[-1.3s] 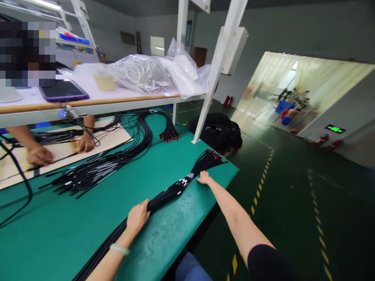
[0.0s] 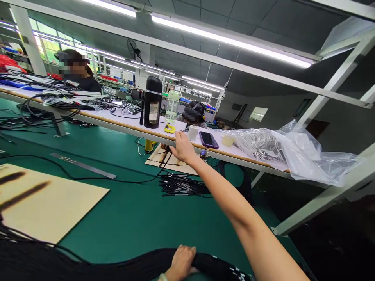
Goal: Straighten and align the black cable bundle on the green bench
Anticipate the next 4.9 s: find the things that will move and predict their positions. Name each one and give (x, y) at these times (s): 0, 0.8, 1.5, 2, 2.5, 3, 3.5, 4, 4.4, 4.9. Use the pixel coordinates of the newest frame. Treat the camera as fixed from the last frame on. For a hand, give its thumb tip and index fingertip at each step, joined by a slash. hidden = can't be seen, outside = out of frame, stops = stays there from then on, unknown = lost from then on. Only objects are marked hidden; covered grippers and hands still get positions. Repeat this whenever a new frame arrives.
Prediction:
long black cable bundle with red tips: (161, 260) (170, 253) (192, 248) (200, 251) (198, 249) (207, 245) (204, 245) (203, 245) (202, 246) (206, 244)
small thin dark blade: hidden (212, 192) outside outside (276, 277) (273, 275) (270, 272) (268, 273) (264, 271) (277, 274)
left hand: (197, 275)/(194, 257) (198, 259)/(196, 250) (218, 267)/(211, 239) outside/(243, 258) outside/(240, 261) (251, 280)/(239, 258) stops
right hand: (171, 146)/(174, 133) (212, 194)/(213, 190) outside outside (276, 277)/outside (272, 276)/(276, 275) (269, 275)/(274, 273) (266, 275)/(270, 274) (263, 271)/(271, 275) (276, 275)/(279, 274)

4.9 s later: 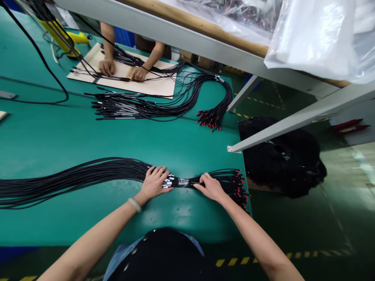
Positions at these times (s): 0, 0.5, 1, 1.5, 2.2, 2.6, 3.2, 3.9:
small thin dark blade: (198, 183) (192, 182) (190, 180) hidden hidden hidden hidden hidden
right hand: (195, 185)/(200, 183) (188, 184)/(195, 182) (186, 181)/(194, 184) stops

